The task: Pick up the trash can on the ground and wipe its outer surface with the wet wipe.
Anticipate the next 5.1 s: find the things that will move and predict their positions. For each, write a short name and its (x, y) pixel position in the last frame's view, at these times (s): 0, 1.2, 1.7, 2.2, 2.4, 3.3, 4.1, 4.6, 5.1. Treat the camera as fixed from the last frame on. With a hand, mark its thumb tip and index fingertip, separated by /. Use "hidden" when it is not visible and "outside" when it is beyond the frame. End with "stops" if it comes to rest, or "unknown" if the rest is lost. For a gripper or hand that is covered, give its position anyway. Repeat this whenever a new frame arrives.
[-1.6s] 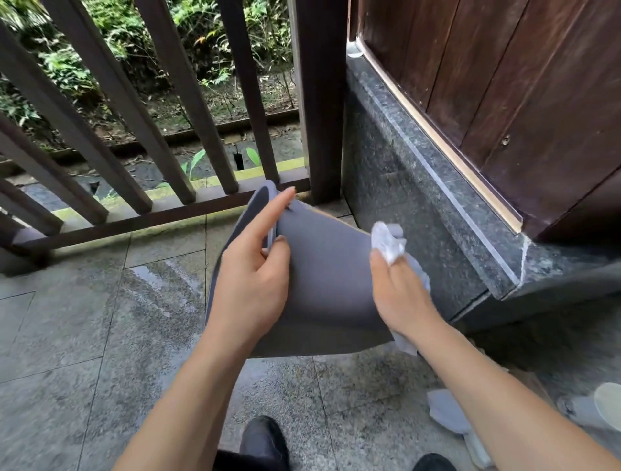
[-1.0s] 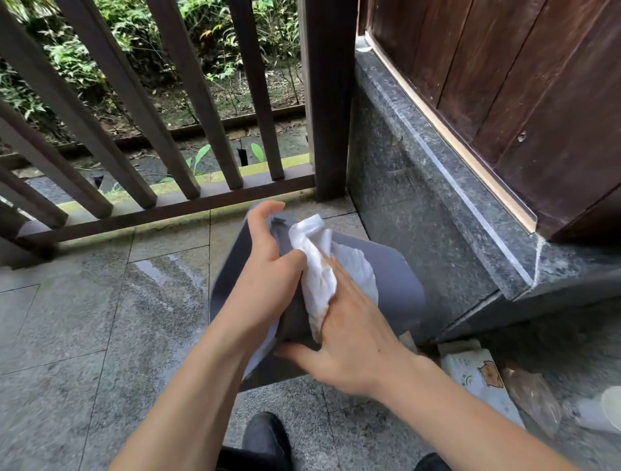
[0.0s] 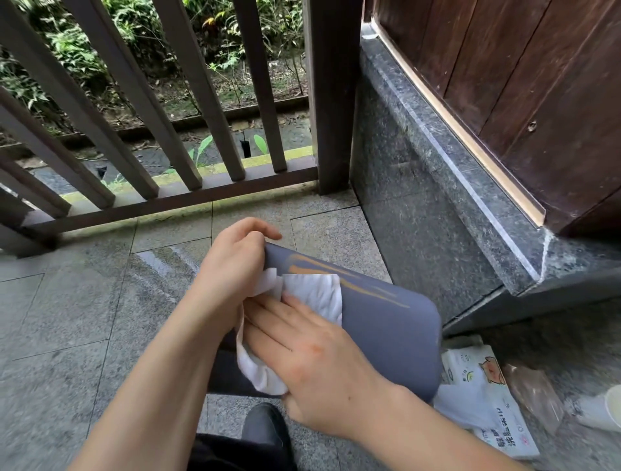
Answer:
gray plastic trash can: (330, 325) (308, 264) (298, 262) (312, 280) (312, 277) (318, 282) (330, 284) (319, 290) (313, 290)
white wet wipe: (291, 306) (337, 237) (382, 237) (351, 241) (410, 237) (416, 224) (444, 227) (410, 229) (311, 252)
left hand: (251, 244)/(276, 239) (258, 200)/(271, 192) (245, 200)/(259, 199) (248, 211)/(260, 202) (235, 211)/(246, 200) (244, 215)/(257, 196) (253, 207)/(266, 195) (254, 208)/(266, 194) (284, 216)/(298, 195)
right hand: (277, 361)/(244, 319) (320, 276)/(326, 219) (361, 247)/(365, 243) (335, 274)/(341, 224) (388, 246)/(399, 235) (394, 230)/(400, 226) (469, 204)/(438, 211) (392, 232)/(397, 217) (293, 275)/(288, 217)

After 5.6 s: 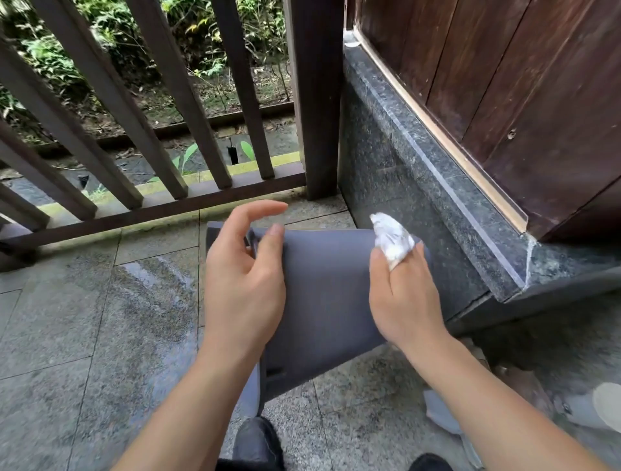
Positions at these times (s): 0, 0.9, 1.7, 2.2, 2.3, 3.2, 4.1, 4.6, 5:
gray plastic trash can: (315, 301) (314, 343) (302, 259) (285, 233) (292, 232) (279, 308) (300, 262) (287, 267) (331, 288)
white wet wipe: (393, 241) (293, 285) (262, 285) (401, 241) (406, 248) (383, 299) (276, 258) (335, 235) (298, 257)
left hand: (275, 224)/(287, 210) (267, 238)/(291, 250) (224, 227)/(243, 222) (239, 215)/(259, 200) (239, 220)/(261, 202) (251, 239)/(253, 214) (252, 235)/(264, 202) (242, 223)/(253, 190) (290, 231)/(298, 205)
right hand: (380, 248)/(382, 226) (285, 303)/(272, 254) (277, 335)/(265, 271) (391, 238)/(380, 249) (408, 232)/(395, 252) (376, 280)/(371, 292) (289, 306)/(278, 257) (328, 262)/(333, 223) (299, 297)/(297, 241)

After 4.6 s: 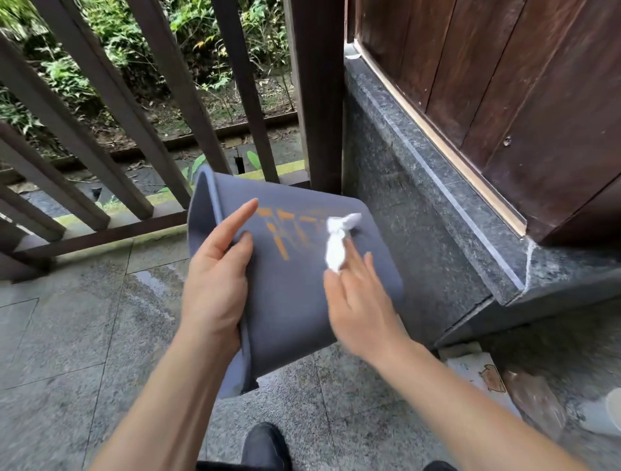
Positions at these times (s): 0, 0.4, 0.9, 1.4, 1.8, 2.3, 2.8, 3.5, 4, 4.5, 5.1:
gray plastic trash can: (291, 272) (334, 291) (303, 290) (296, 289) (310, 334) (313, 330) (319, 309) (329, 316) (332, 321) (308, 301) (297, 303)
white wet wipe: (338, 241) (302, 262) (358, 257) (342, 251) (278, 319) (271, 324) (275, 315) (350, 224) (313, 260) (392, 220) (283, 250)
left hand: (248, 230)/(258, 199) (294, 238)/(301, 213) (271, 241)/(279, 207) (268, 257)/(286, 220) (295, 250)/(302, 244) (281, 242)/(285, 223) (265, 224)/(271, 208) (309, 227)/(314, 206) (314, 242)/(318, 217) (248, 220)/(256, 197) (235, 218)/(241, 199)
right hand: (332, 266)/(335, 229) (303, 301)/(301, 247) (347, 284)/(351, 254) (336, 285)/(340, 241) (272, 328)/(259, 287) (270, 333)/(258, 279) (271, 325)/(262, 262) (343, 255)/(349, 210) (295, 299)/(302, 232) (380, 245)/(383, 219) (291, 300)/(286, 246)

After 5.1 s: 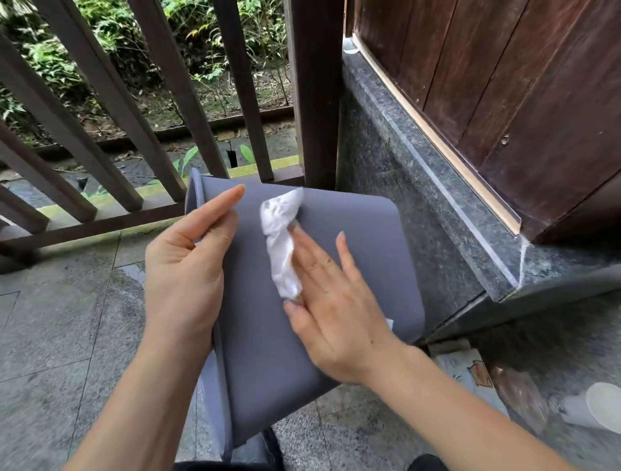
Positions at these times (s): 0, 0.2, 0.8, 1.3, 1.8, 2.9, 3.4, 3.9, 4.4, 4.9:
gray plastic trash can: (296, 296) (295, 289) (317, 301) (283, 350) (317, 352) (297, 296) (290, 309) (302, 305) (271, 261) (286, 280)
white wet wipe: (281, 243) (360, 208) (256, 277) (293, 265) (243, 293) (321, 249) (305, 257) (285, 282) (354, 275) (272, 270)
left hand: (233, 209)/(241, 189) (238, 208)/(247, 185) (248, 224)/(268, 212) (270, 265)/(281, 225) (271, 225)/(280, 227) (228, 252)/(233, 226) (221, 256)/(223, 229) (256, 246)/(262, 222) (270, 235)/(270, 197) (260, 244)/(264, 206)
right hand: (289, 293)/(285, 239) (354, 240)/(360, 197) (246, 328)/(240, 264) (299, 304)/(294, 260) (265, 352)/(240, 287) (320, 281)/(322, 240) (296, 295)/(307, 241) (292, 303)/(291, 255) (365, 257)/(370, 233) (284, 298)/(274, 254)

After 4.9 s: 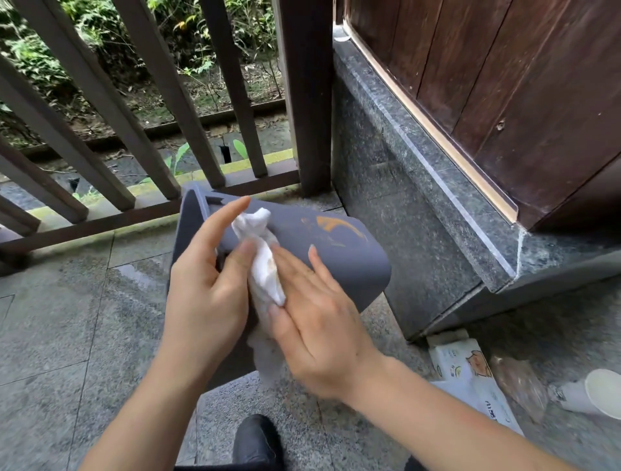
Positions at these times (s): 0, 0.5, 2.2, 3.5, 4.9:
gray plastic trash can: (277, 277) (267, 270) (302, 299) (271, 317) (320, 301)
white wet wipe: (263, 267) (355, 285) (384, 281) (302, 282) (272, 323)
left hand: (248, 241)/(251, 201) (265, 253)/(264, 201) (298, 267)/(320, 230) (311, 263)/(330, 233) (250, 215)/(262, 206)
right hand: (276, 296)/(264, 250) (374, 261)/(363, 268) (371, 287)/(367, 269) (303, 265)/(267, 264) (283, 298)/(267, 262)

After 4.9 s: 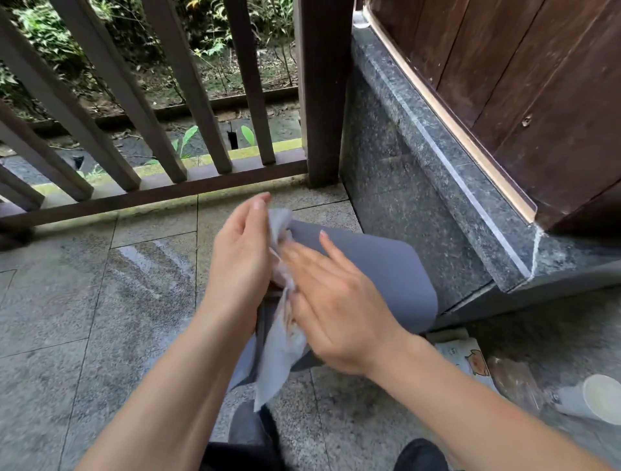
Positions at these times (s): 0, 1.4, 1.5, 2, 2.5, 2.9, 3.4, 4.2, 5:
gray plastic trash can: (330, 291) (319, 283) (332, 288) (304, 267) (286, 331) (316, 320) (311, 292) (337, 291) (278, 297)
white wet wipe: (281, 311) (312, 229) (297, 222) (337, 254) (302, 291) (270, 228) (370, 261) (308, 270) (380, 267)
left hand: (264, 200)/(276, 192) (298, 215)/(306, 191) (280, 215)/(294, 191) (266, 213)/(235, 158) (274, 274)/(292, 211) (285, 227)/(289, 229) (282, 209)/(276, 194) (248, 254)/(235, 211) (280, 238)/(275, 200)
right hand: (294, 286)/(279, 249) (308, 244)/(300, 212) (289, 264)/(289, 216) (349, 249)/(340, 225) (311, 284)/(298, 248) (287, 304)/(269, 262) (389, 263)/(369, 249) (292, 323)/(269, 267) (402, 291)/(373, 246)

